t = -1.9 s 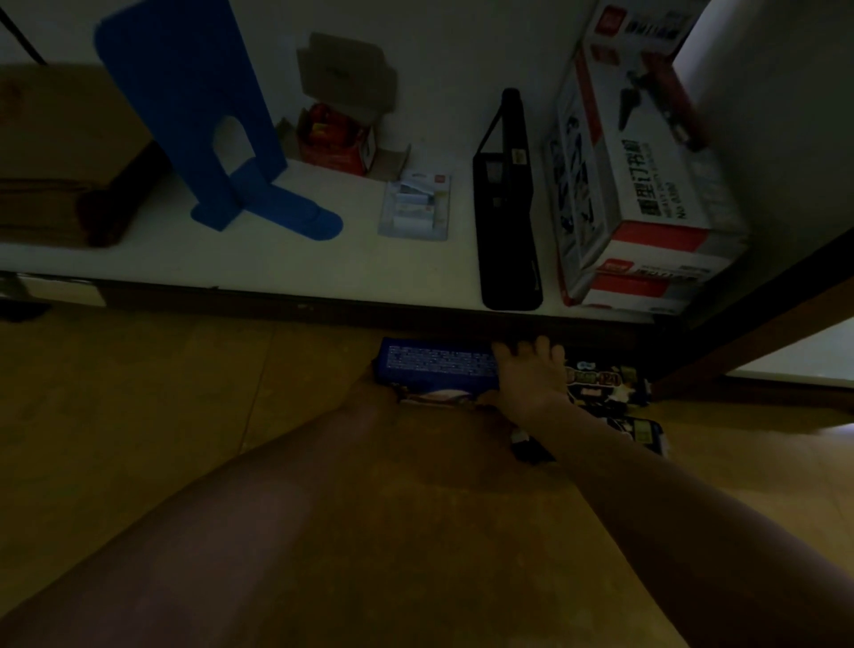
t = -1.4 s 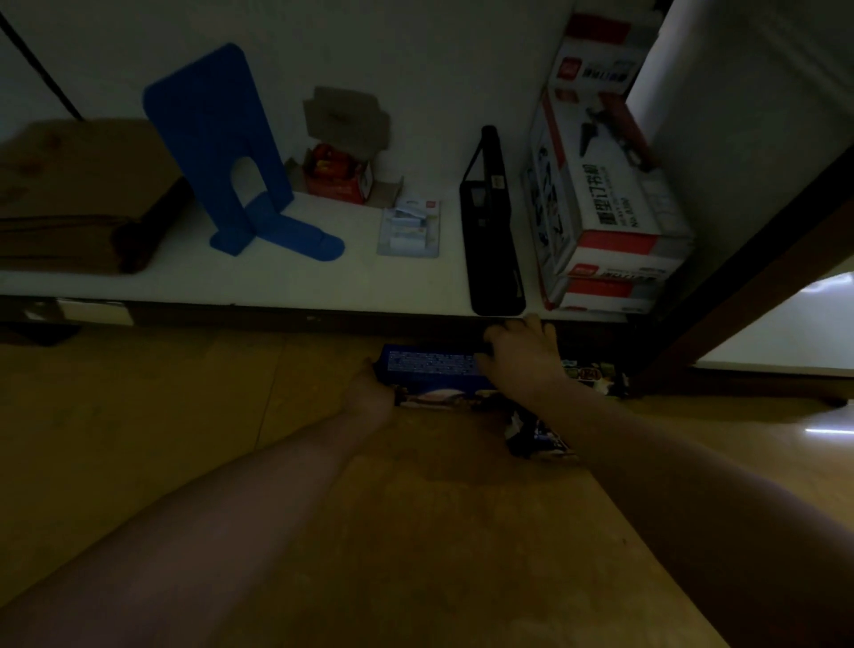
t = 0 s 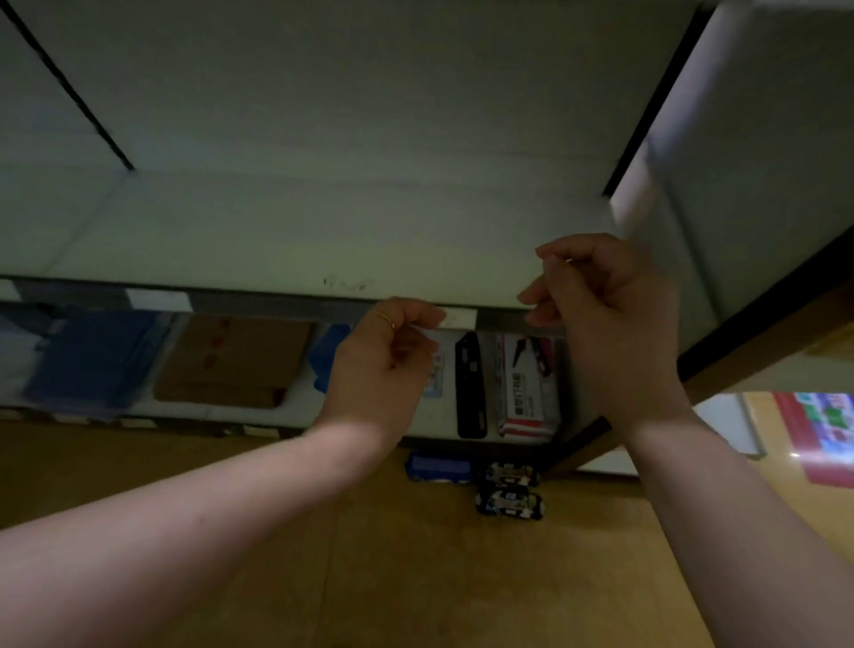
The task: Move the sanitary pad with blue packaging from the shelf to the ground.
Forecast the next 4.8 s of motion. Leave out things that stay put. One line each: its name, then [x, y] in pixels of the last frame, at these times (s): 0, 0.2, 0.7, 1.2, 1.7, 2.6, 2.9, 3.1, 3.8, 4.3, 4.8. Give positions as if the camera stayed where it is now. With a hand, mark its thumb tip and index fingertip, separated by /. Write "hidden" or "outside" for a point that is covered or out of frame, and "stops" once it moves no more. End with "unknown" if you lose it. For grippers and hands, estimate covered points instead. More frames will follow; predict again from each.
left hand: [419, 343]/[445, 323] [456, 222]/[510, 151] unknown
right hand: [551, 258]/[537, 258] [728, 38]/[713, 11] unknown

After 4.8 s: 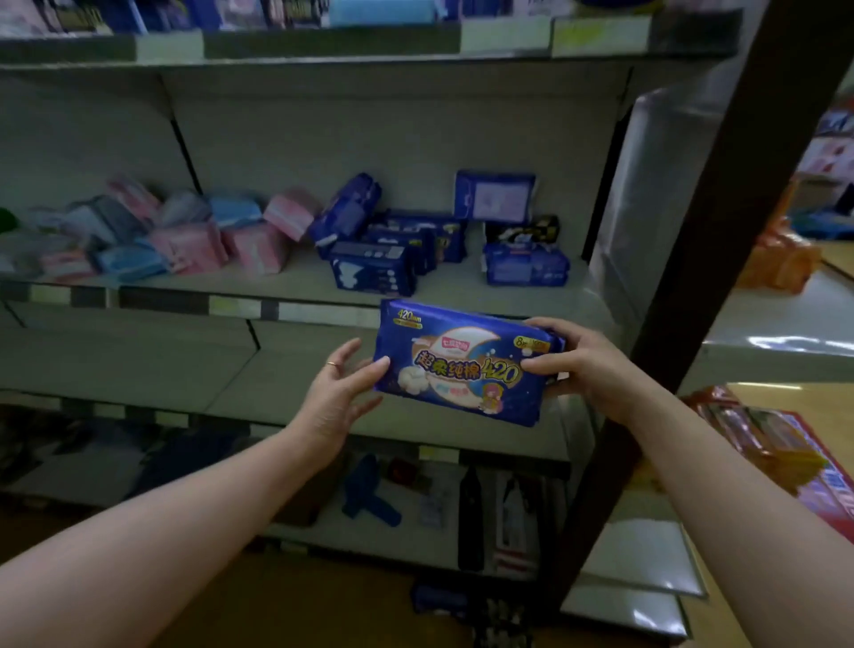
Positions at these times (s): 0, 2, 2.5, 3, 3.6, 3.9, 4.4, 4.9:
long dark blue sanitary pad pack: [463, 362] [436, 627] [435, 630] [436, 632] [438, 620] stops
right hand: [521, 368]/[516, 327] [452, 644]/[462, 608] [453, 643]/[461, 613] [447, 635]/[461, 608] [451, 561]/[447, 565] [463, 524]/[456, 527] [486, 432]/[480, 436] [528, 309]/[521, 313]

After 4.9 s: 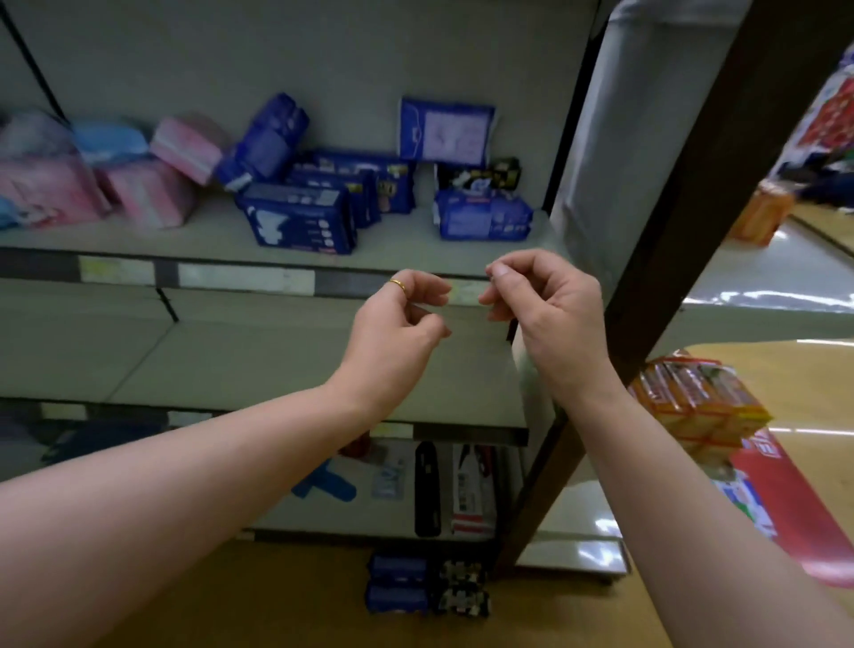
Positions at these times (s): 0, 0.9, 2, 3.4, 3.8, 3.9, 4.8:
blue sanitary pad pack with woman illustration: [483, 215] [483, 215] [450, 224] [431, 179] [416, 173] [422, 168] [343, 342]
left hand: [440, 312]/[453, 287] [407, 191]/[410, 169] [436, 234]/[421, 170] [399, 178]/[403, 182] [389, 193]/[382, 173] [399, 196]/[396, 183] [295, 375]/[285, 324]
right hand: [497, 263]/[489, 269] [478, 190]/[471, 197] [427, 220]/[427, 206] [486, 187]/[471, 123] [489, 139]/[487, 157] [473, 170]/[484, 182] [361, 370]/[374, 278]

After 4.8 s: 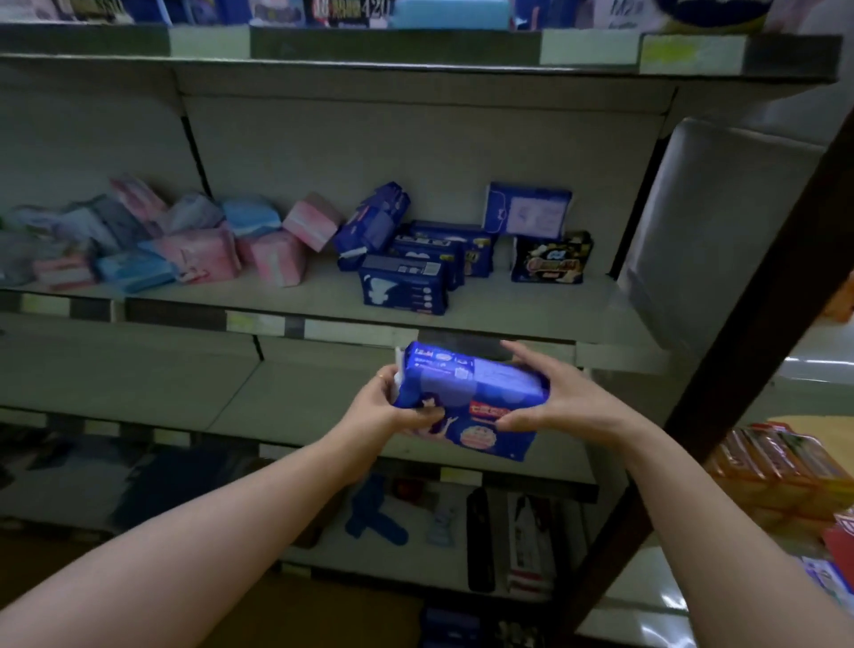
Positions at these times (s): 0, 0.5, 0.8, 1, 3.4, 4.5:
blue sanitary pad pack with woman illustration: [470, 399] [377, 462] [381, 508] [385, 545] [399, 606] [399, 606]
left hand: [436, 426]/[420, 381] [353, 487]/[356, 457] [365, 530]/[373, 514] [363, 550]/[363, 554] [397, 594]/[395, 586] [446, 434]/[459, 423]
right hand: [492, 426]/[494, 346] [413, 482]/[423, 442] [406, 532]/[415, 498] [406, 571]/[414, 541] [412, 580]/[413, 586] [510, 410]/[502, 407]

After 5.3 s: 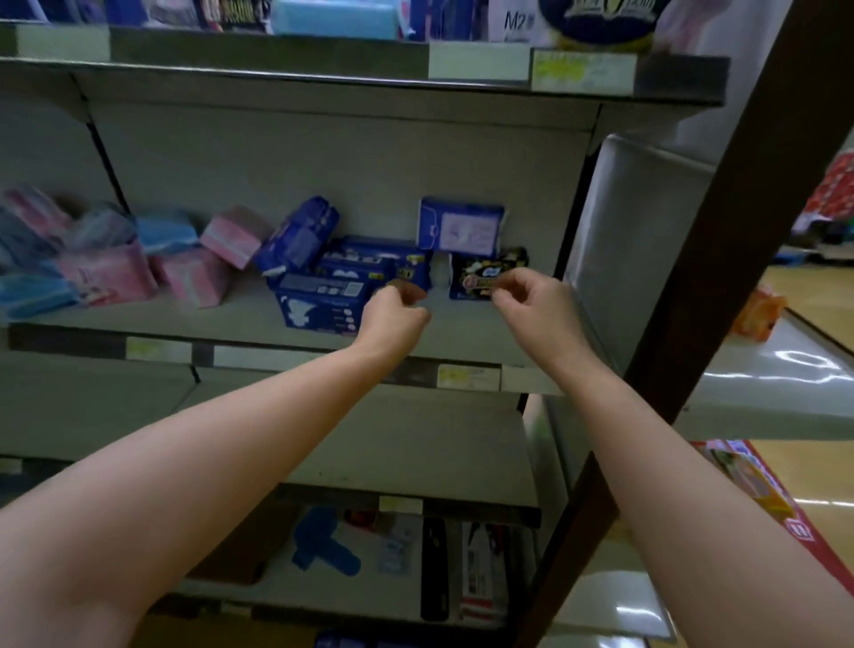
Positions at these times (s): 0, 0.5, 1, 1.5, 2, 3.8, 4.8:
blue sanitary pad pack with woman illustration: [460, 227] [450, 221] [455, 224] [449, 198] [462, 338] outside outside
left hand: [424, 308]/[421, 290] [422, 257]/[424, 250] [412, 261]/[416, 254] [412, 228]/[447, 251] [439, 329]/[422, 316] outside outside
right hand: [494, 286]/[484, 282] [445, 245]/[458, 228] [445, 244]/[451, 209] [462, 233]/[472, 191] [523, 327]/[509, 334] outside outside

